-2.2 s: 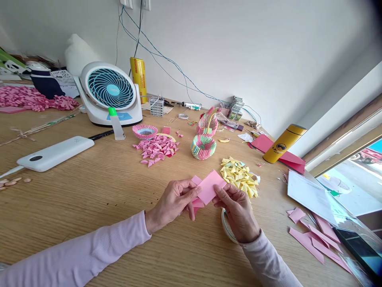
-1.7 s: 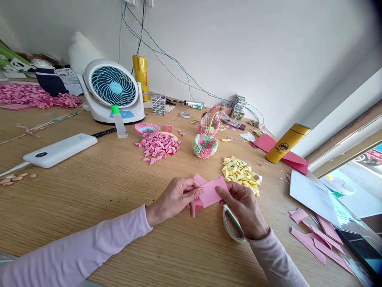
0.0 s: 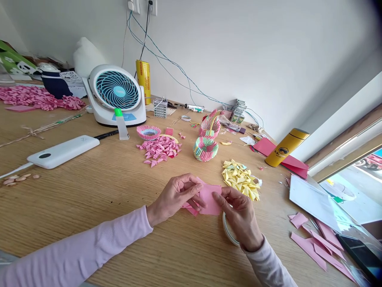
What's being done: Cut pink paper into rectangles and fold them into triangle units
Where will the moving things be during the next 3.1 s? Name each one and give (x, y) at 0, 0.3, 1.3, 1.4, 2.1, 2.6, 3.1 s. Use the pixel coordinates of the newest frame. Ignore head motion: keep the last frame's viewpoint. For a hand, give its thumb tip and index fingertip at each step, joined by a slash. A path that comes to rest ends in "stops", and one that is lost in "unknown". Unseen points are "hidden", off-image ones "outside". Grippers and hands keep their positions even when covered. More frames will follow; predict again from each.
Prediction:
white-handled scissors: (226, 223) (226, 223) (227, 210) (228, 210) (225, 222) stops
folded pink paper: (210, 199) (208, 194) (191, 177) (191, 176) (191, 179) (191, 179) (194, 179)
left hand: (205, 187)/(203, 189) (204, 184)/(201, 181) (187, 181)/(192, 176) (188, 181)/(193, 176) (187, 180)/(191, 179) (186, 181)/(192, 179) (193, 182)/(196, 184)
right hand: (216, 195)/(213, 198) (218, 192)/(217, 195) (239, 226)/(233, 213) (241, 226)/(232, 211) (239, 229)/(213, 226) (235, 222)/(206, 227) (239, 221)/(209, 226)

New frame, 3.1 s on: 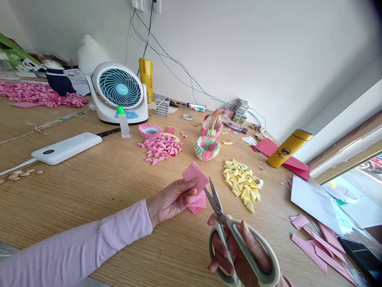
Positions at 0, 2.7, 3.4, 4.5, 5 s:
white-handled scissors: (224, 222) (228, 228) (218, 179) (205, 200) (216, 209)
folded pink paper: (195, 178) (205, 210) (193, 193) (186, 179) (174, 185)
left hand: (194, 181)/(197, 183) (209, 215)/(206, 228) (197, 200)/(196, 198) (196, 170)/(206, 164) (172, 158)/(187, 193)
right hand: (239, 220)/(209, 225) (232, 233)/(220, 234) (203, 189)/(216, 175) (197, 195)/(198, 193) (225, 215)/(203, 214)

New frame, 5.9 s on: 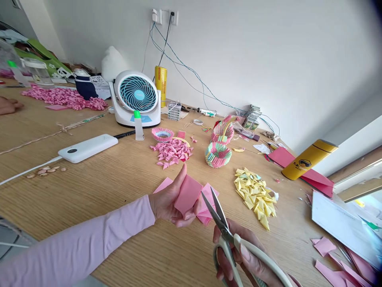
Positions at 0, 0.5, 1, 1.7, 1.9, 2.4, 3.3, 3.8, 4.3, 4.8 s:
white-handled scissors: (229, 237) (228, 241) (231, 253) (225, 249) (225, 250) (239, 215) (242, 200) (254, 198) (252, 200) (238, 213)
folded pink paper: (188, 195) (196, 208) (196, 217) (197, 225) (198, 224) (204, 221) (211, 205) (202, 189) (199, 184) (195, 181)
small pink paper piece: hidden hidden hidden hidden hidden hidden hidden (227, 198) (226, 207) (216, 221)
left hand: (185, 165)/(194, 215) (209, 203)/(206, 245) (211, 231)/(201, 264) (215, 242)/(191, 266) (216, 246)/(192, 271) (223, 237)/(219, 258) (220, 203)/(224, 212) (209, 185)/(207, 198) (208, 183)/(205, 191) (201, 175)/(199, 181)
right hand: (241, 247)/(216, 245) (237, 247)/(218, 246) (237, 257)/(224, 259) (236, 252)/(222, 260) (235, 250)/(219, 261) (226, 233)/(231, 214) (226, 203)/(236, 194) (239, 199)/(250, 191) (237, 203)/(245, 193) (226, 218)/(228, 204)

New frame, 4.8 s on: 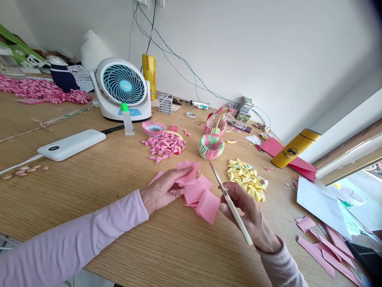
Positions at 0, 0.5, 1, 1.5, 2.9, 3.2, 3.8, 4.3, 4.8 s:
white-handled scissors: (229, 201) (225, 209) (226, 208) (233, 211) (234, 228) (231, 227) (227, 229) (221, 226) (241, 198)
folded pink paper: (187, 173) (189, 178) (199, 169) (200, 182) (193, 199) (193, 196) (194, 201) (193, 204) (197, 190)
left hand: (193, 167)/(192, 174) (195, 172)/(192, 175) (192, 162)/(190, 152) (199, 177)/(198, 179) (203, 191)/(198, 194) (204, 199)/(203, 199) (207, 208)/(207, 207) (208, 218)/(206, 216) (206, 173)/(198, 164)
right hand: (218, 207)/(220, 193) (221, 221)/(218, 204) (217, 220)/(215, 209) (238, 217)/(220, 213) (242, 236)/(220, 236) (239, 234)/(221, 234) (233, 232)/(213, 234) (226, 230)/(217, 221) (231, 200)/(233, 193)

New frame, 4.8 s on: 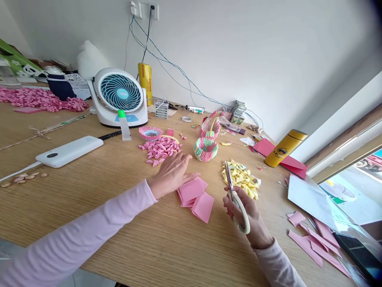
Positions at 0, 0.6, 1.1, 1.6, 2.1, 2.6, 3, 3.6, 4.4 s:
white-handled scissors: (233, 195) (239, 193) (237, 194) (240, 192) (234, 193) (233, 195) (226, 194) (234, 181) (231, 187)
folded pink paper rectangle: (155, 183) (155, 183) (155, 183) (155, 183) (155, 183) (158, 185) (163, 175) (207, 188) (197, 179)
small pink paper piece: (203, 206) (210, 197) (213, 195) (220, 195) (207, 195) (197, 191) stops
left hand: (200, 173)/(193, 166) (209, 202)/(198, 202) (211, 189)/(201, 191) (200, 183)/(195, 174) (207, 187)/(191, 199) (165, 184)/(155, 174) (173, 176)/(171, 174) (209, 175)/(216, 194) (197, 166)/(209, 177)
right hand: (224, 197)/(226, 191) (228, 198)/(231, 190) (224, 198)/(229, 190) (226, 194)/(234, 188) (221, 195)/(225, 188) (223, 194)/(226, 190) (214, 195)/(217, 190) (220, 185)/(226, 177) (232, 188)/(221, 185)

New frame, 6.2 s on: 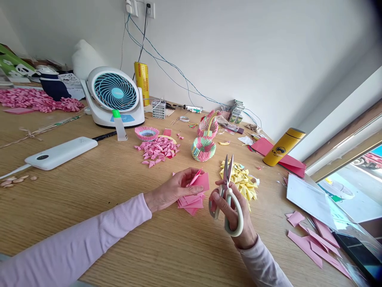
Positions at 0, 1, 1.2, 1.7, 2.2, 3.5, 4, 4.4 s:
white-handled scissors: (226, 190) (215, 203) (215, 202) (214, 200) (230, 189) (227, 190) (225, 200) (222, 210)
folded pink paper rectangle: (198, 182) (190, 170) (189, 170) (189, 170) (200, 184) (202, 192) (188, 187) (174, 182)
left hand: (205, 189)/(205, 174) (197, 172)/(197, 165) (196, 170)/(197, 167) (195, 169)/(196, 168) (209, 195)/(208, 183) (207, 206)/(209, 183) (186, 175)/(204, 186) (168, 166)/(184, 182)
right hand: (214, 194)/(217, 186) (215, 204)/(206, 203) (213, 204)/(204, 201) (209, 206)/(204, 200) (215, 194)/(223, 184) (214, 193)/(220, 185) (231, 200)/(215, 197) (231, 213)/(209, 216)

